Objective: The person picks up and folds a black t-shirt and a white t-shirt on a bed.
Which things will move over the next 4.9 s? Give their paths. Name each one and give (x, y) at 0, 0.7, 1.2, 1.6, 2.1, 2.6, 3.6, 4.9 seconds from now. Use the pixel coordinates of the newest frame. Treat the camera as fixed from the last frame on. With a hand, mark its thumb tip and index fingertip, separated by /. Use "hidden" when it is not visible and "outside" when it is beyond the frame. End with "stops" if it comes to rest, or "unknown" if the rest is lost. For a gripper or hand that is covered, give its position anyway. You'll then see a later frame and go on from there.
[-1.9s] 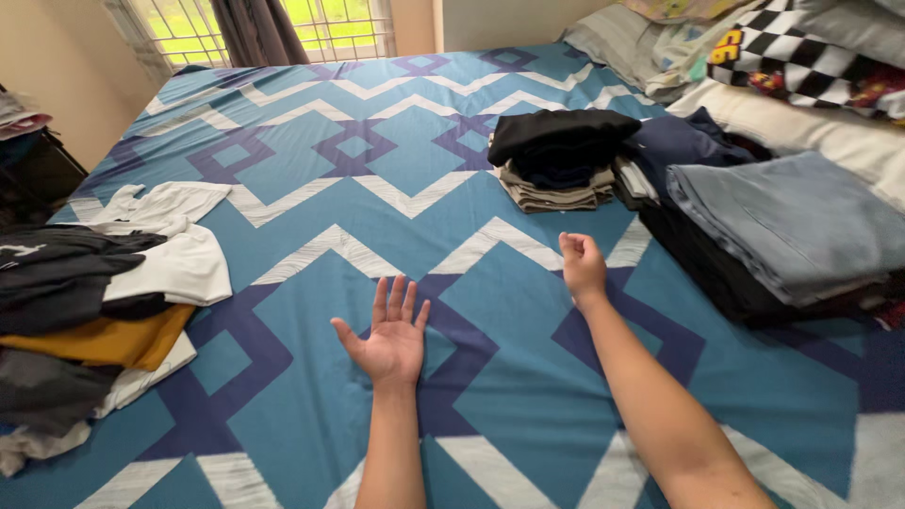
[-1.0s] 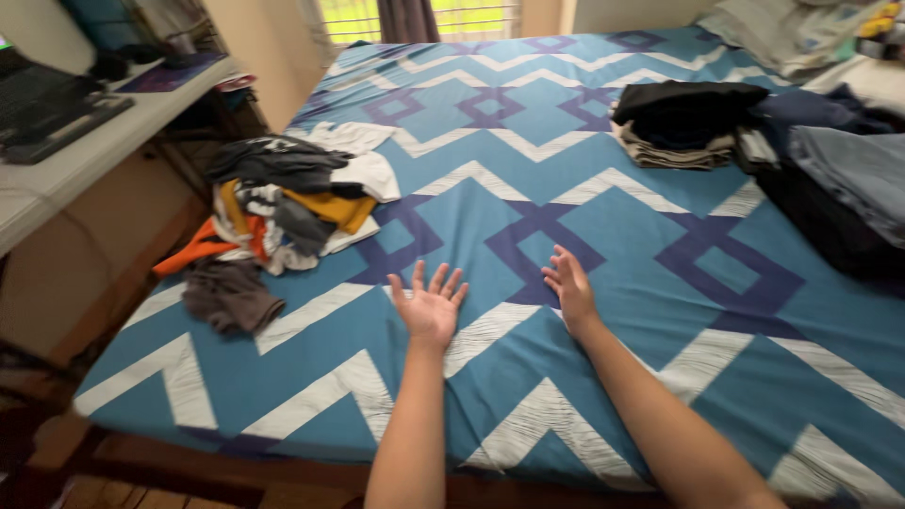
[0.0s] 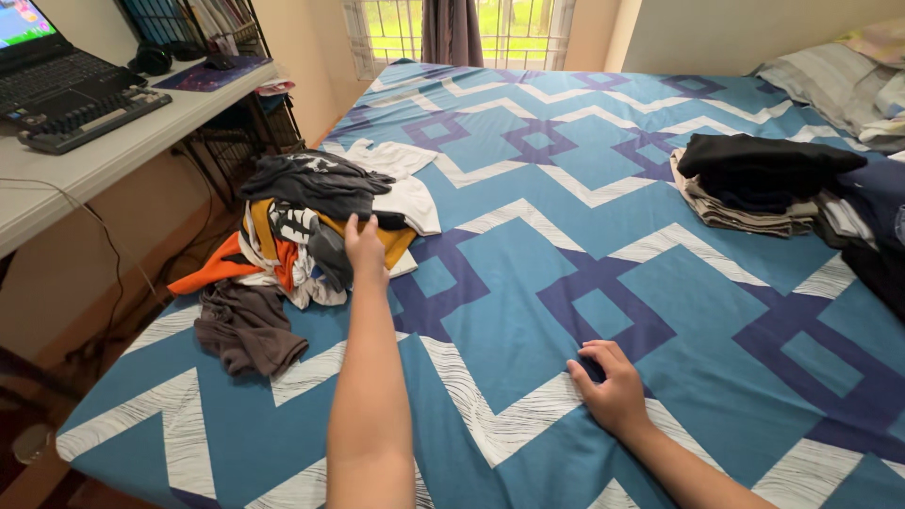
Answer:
black t-shirt with white print: (317, 184) (326, 186) (490, 277) (682, 356) (658, 354) (677, 341) (713, 363) (684, 406)
left hand: (373, 214)/(355, 209) (368, 209)/(373, 209) (649, 351)/(638, 356) (723, 330)/(686, 280) (649, 284)/(650, 282) (561, 317)/(563, 304) (544, 300)/(540, 293) (446, 304)/(439, 292)
right hand: (572, 364)/(581, 354) (569, 359)/(576, 350) (575, 364)/(588, 336) (741, 328)/(710, 311) (725, 358)/(708, 336) (860, 333)/(825, 313) outside outside

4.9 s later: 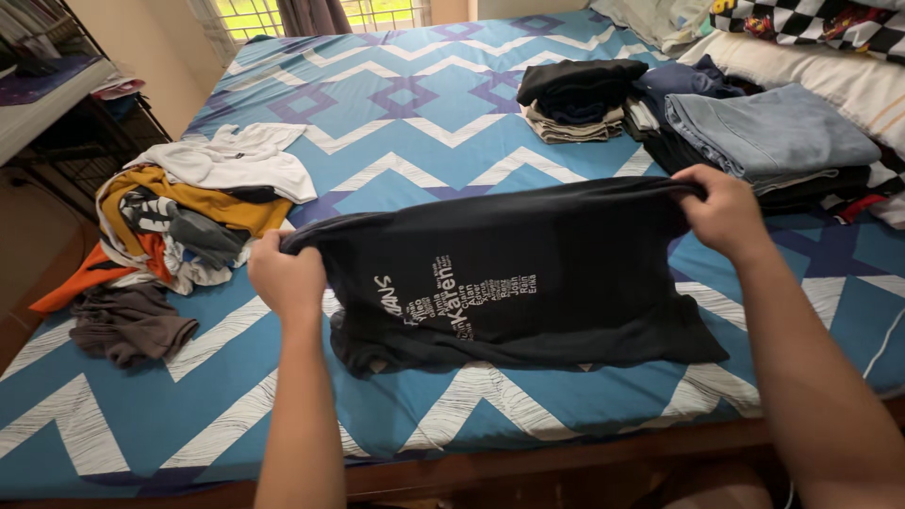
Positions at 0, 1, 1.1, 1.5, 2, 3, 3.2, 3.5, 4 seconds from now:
black t-shirt with white print: (516, 280) (518, 251) (518, 251) (507, 212) (496, 231) (493, 228) (496, 228) (497, 229) (510, 242)
left hand: (304, 242)/(296, 234) (308, 196)/(304, 187) (304, 188)/(304, 186) (313, 96)/(295, 99) (323, 204)/(306, 214) (386, 317)/(392, 311) (367, 312)/(366, 314) (426, 375)/(427, 337) (425, 335)/(408, 336)
right hand: (668, 191)/(673, 181) (687, 149)/(687, 143) (699, 147)/(698, 144) (667, 97)/(669, 96) (618, 193)/(649, 195) (656, 268)/(656, 265) (662, 267)/(661, 265) (654, 265)/(659, 266) (686, 274)/(713, 249)

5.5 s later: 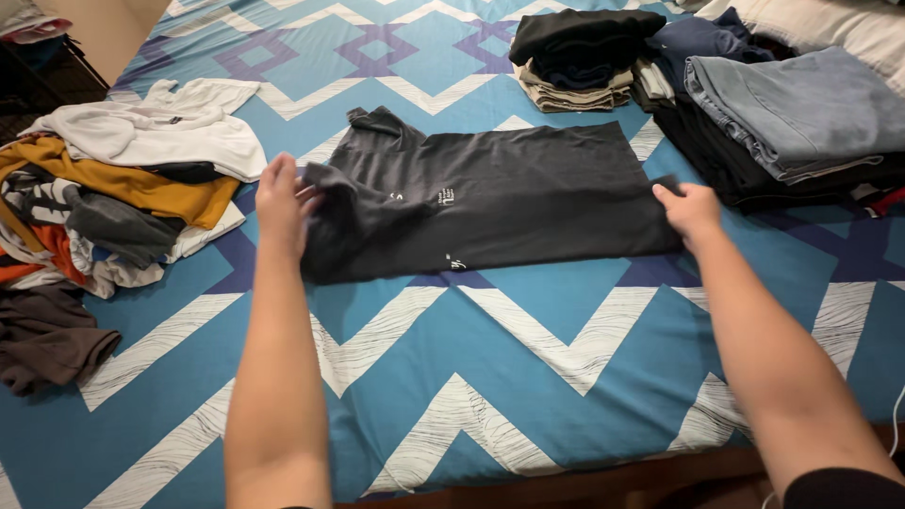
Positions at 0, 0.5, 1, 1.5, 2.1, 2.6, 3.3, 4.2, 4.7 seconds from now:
black t-shirt with white print: (488, 202) (488, 204) (500, 255) (499, 261) (499, 261) (499, 261) (499, 261) (505, 253) (519, 255)
left hand: (289, 161)/(291, 154) (339, 245)/(297, 237) (343, 282)/(297, 258) (498, 312)/(481, 268) (387, 285)/(349, 258) (386, 288)/(343, 261) (385, 286)/(339, 255) (369, 221)/(340, 204) (349, 208)/(343, 205)
right hand: (656, 190)/(664, 200) (643, 222)/(679, 213) (664, 253)/(697, 234) (565, 299)/(566, 258) (612, 285)/(621, 246) (612, 283)/(621, 247) (539, 292)/(542, 249) (402, 227)/(410, 215) (411, 209)/(407, 206)

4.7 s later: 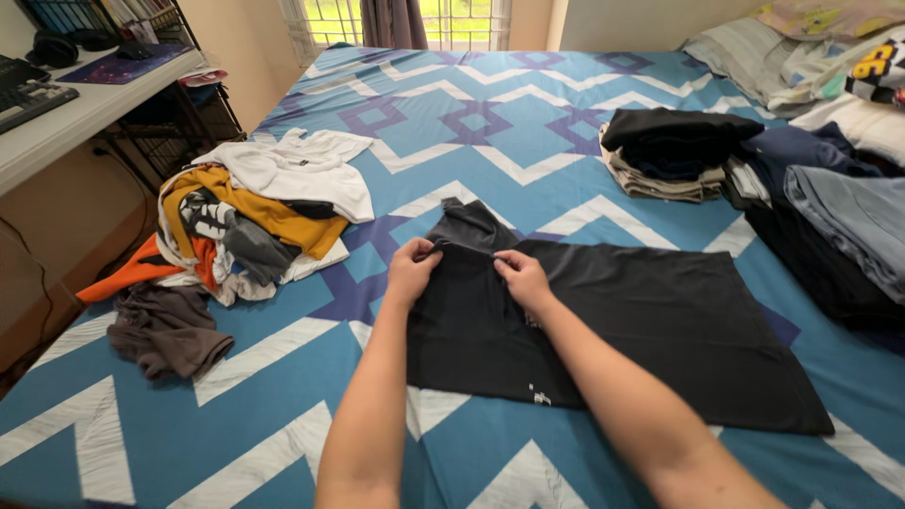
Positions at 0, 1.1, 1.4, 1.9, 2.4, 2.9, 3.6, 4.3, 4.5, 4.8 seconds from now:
black t-shirt with white print: (601, 325) (586, 326) (586, 326) (586, 326) (586, 326) (578, 319) (586, 348) (600, 369) (591, 391) (598, 393)
left hand: (441, 254)/(435, 251) (465, 332)/(448, 301) (478, 335)/(445, 296) (497, 305)/(470, 279) (479, 246)/(456, 227) (462, 206)/(448, 199) (445, 327)/(451, 312) (442, 363)/(440, 344) (464, 349)/(447, 347) (481, 361)/(465, 343)
right hand: (496, 263)/(492, 260) (469, 351)/(464, 318) (489, 360)/(485, 323) (649, 343)/(653, 312) (683, 283)/(686, 262) (666, 257)/(686, 250) (725, 330)/(708, 306) (719, 360)/(715, 327) (570, 354)/(572, 319) (477, 352)/(474, 333)

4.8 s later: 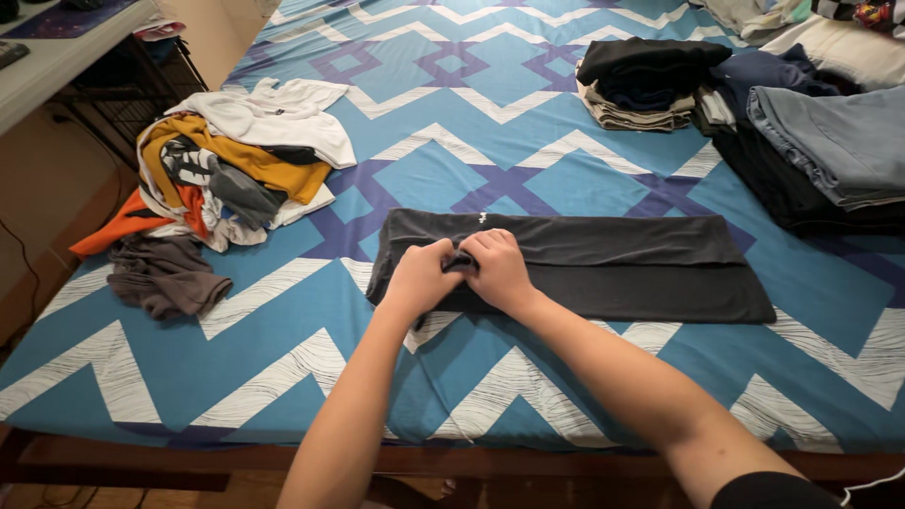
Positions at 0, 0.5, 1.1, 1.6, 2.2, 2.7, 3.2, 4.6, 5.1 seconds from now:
black t-shirt with white print: (566, 269) (564, 261) (572, 253) (550, 252) (550, 252) (560, 244) (521, 252) (518, 262) (528, 261)
left hand: (468, 271)/(452, 258) (414, 298)/(413, 289) (473, 228)/(450, 210) (476, 220)/(443, 201) (601, 215)/(561, 187) (696, 214)/(708, 199) (567, 227)/(568, 217) (470, 234)/(443, 215) (471, 232)/(444, 215)
right hand: (463, 267)/(460, 249) (482, 290)/(482, 280) (489, 214)/(497, 205) (557, 236)/(563, 208) (704, 258)/(733, 260) (713, 296)/(736, 303) (634, 309)/(639, 288) (634, 260)/(638, 238) (669, 275)/(680, 265)

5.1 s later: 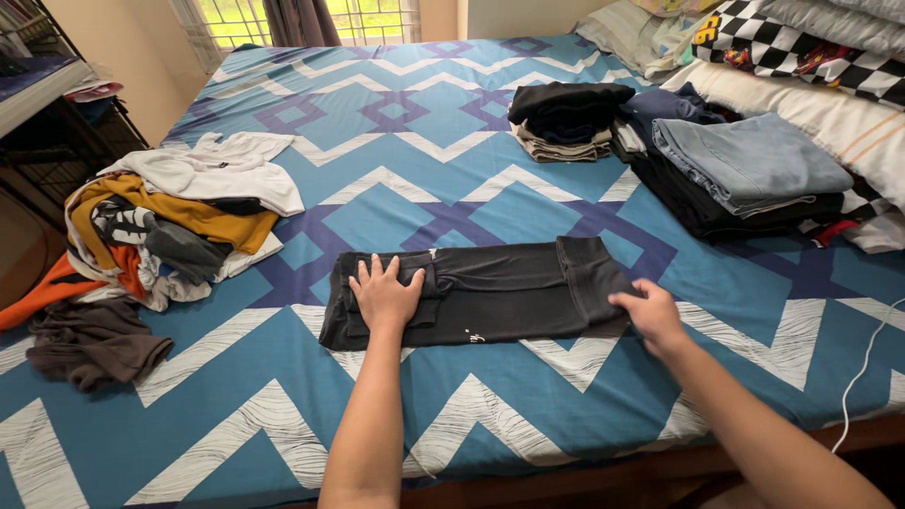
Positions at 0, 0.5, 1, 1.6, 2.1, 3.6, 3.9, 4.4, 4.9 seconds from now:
black t-shirt with white print: (481, 294) (442, 287) (428, 287) (405, 300) (405, 300) (408, 299) (420, 268) (512, 252) (515, 267)
left hand: (422, 271)/(395, 256) (398, 241)/(414, 248) (366, 245)/(357, 239) (384, 258)/(368, 245) (383, 257)/(351, 242) (366, 321)/(340, 321) (369, 279)/(363, 264) (466, 189)/(462, 187) (453, 299)/(445, 283)
right hand: (612, 295)/(620, 285) (412, 308)/(418, 293) (345, 334)/(341, 289) (398, 293)/(411, 254) (422, 324)/(439, 266) (380, 252)/(378, 223) (447, 215)/(451, 206) (587, 188)/(579, 183) (592, 303)/(590, 289)

